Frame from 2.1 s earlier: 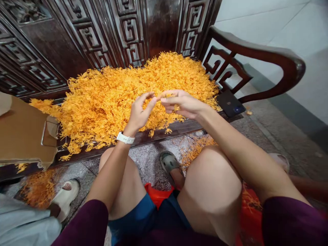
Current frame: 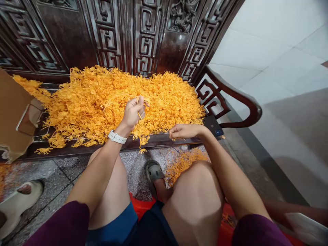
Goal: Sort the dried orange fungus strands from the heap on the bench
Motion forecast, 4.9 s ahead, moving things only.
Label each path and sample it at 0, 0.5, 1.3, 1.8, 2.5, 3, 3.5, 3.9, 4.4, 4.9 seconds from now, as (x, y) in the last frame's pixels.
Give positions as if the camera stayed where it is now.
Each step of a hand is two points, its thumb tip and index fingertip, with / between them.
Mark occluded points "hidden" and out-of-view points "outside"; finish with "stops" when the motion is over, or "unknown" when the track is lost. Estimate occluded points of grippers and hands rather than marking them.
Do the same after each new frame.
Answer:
branching orange fungus strand bunch: (142, 123) (148, 128) (168, 120) (163, 129) (142, 121) (148, 122) (141, 114) (152, 113) (169, 128) (156, 128)
left hand: (145, 93)/(147, 107) (160, 104)/(158, 108) (167, 111)/(158, 126) (166, 115)/(153, 128) (140, 97)/(133, 111) (141, 95)/(138, 108) (141, 99)/(145, 104) (151, 96)/(150, 93) (175, 120)/(171, 119) (155, 111)/(152, 115)
right hand: (172, 137)/(176, 136) (193, 86)/(178, 95) (187, 83)/(173, 96) (188, 82)/(188, 95) unknown

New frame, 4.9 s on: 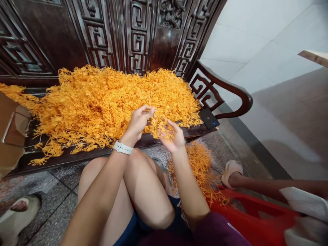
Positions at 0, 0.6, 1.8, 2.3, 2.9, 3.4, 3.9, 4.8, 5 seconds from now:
branching orange fungus strand bunch: (159, 124) (156, 129) (141, 112) (166, 132) (143, 88) (187, 59) (173, 64) (194, 70) (203, 85)
left hand: (156, 108)/(154, 112) (155, 106)/(153, 109) (144, 100)/(140, 104) (170, 113)/(163, 112) (148, 93)/(144, 97) (200, 81)/(193, 78) (179, 84)/(176, 86) (200, 93)/(186, 93) (218, 102)/(202, 99)
right hand: (167, 121)/(164, 120) (163, 120)/(158, 130) (183, 103)/(172, 108) (176, 129)/(171, 131) (198, 93)/(189, 107) (211, 96)/(203, 92) (208, 101)/(196, 116) (250, 89)/(241, 89) (207, 112)/(203, 110)

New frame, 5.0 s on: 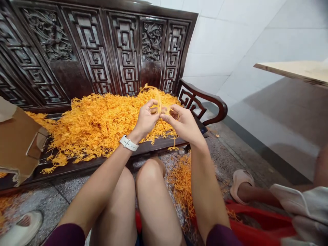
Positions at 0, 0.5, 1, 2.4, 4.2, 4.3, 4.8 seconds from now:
branching orange fungus strand bunch: (156, 100) (148, 100) (139, 96) (143, 101) (140, 107) (141, 114) (168, 136)
left hand: (170, 109)/(161, 108) (153, 105)/(149, 110) (147, 104)/(147, 109) (146, 107)/(142, 112) (143, 109)/(139, 109) (147, 114)/(143, 113) (169, 129)/(167, 124)
right hand: (161, 116)/(162, 115) (164, 146)/(163, 152) (183, 114)/(178, 117) (184, 103)/(184, 100) (160, 208)/(158, 204) (169, 173)/(163, 173) (189, 138)/(183, 140)

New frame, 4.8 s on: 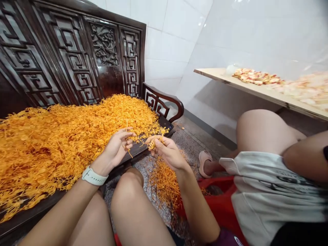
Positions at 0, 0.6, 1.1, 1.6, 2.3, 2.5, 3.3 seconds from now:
branching orange fungus strand bunch: (134, 140) (139, 137) (133, 140) (126, 136) (114, 158) (108, 145) (114, 141)
left hand: (135, 132)/(133, 128) (143, 133)/(140, 136) (135, 136)/(131, 133) (134, 132)/(131, 135) (120, 142)/(115, 145) (111, 129)/(112, 129) (117, 131)/(117, 134)
right hand: (154, 138)/(149, 141) (142, 141)/(146, 137) (139, 135)/(136, 133) (134, 126)/(135, 132) (160, 125)/(165, 128) (152, 170)/(156, 162) (123, 134)/(124, 139)

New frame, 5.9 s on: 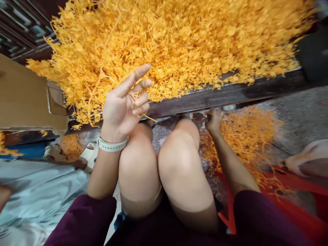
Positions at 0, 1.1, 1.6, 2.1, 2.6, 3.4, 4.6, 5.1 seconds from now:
branching orange fungus strand bunch: (110, 79) (128, 90) (135, 86) (132, 91) (147, 89) (170, 99) hidden hidden
left hand: (133, 73)/(144, 67) (136, 82)/(156, 86) (145, 88)/(163, 89) (146, 93)/(158, 92) (157, 95)/(172, 93) (179, 99)/(182, 97) unknown
right hand: (207, 115)/(206, 114) (222, 122)/(221, 124) (213, 115)/(215, 116) unknown

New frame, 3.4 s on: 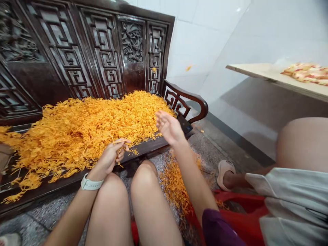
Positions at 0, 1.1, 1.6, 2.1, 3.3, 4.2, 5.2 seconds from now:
branching orange fungus strand bunch: (124, 143) (212, 123) hidden hidden hidden hidden hidden
tangled orange fungus strand clump: hidden hidden hidden (118, 121) (136, 124) (158, 109) (137, 120)
left hand: (127, 143)/(130, 143) (169, 149)/(172, 141) (141, 151)/(141, 152) (112, 133)/(105, 121) (126, 114)/(129, 115) (128, 116)/(127, 115) (135, 120)/(134, 118)
right hand: (162, 115)/(159, 115) (203, 149)/(194, 152) (147, 187)/(148, 183) (118, 115)/(118, 115) (137, 120)/(138, 121) (153, 110)/(149, 106) (137, 118)/(139, 109)

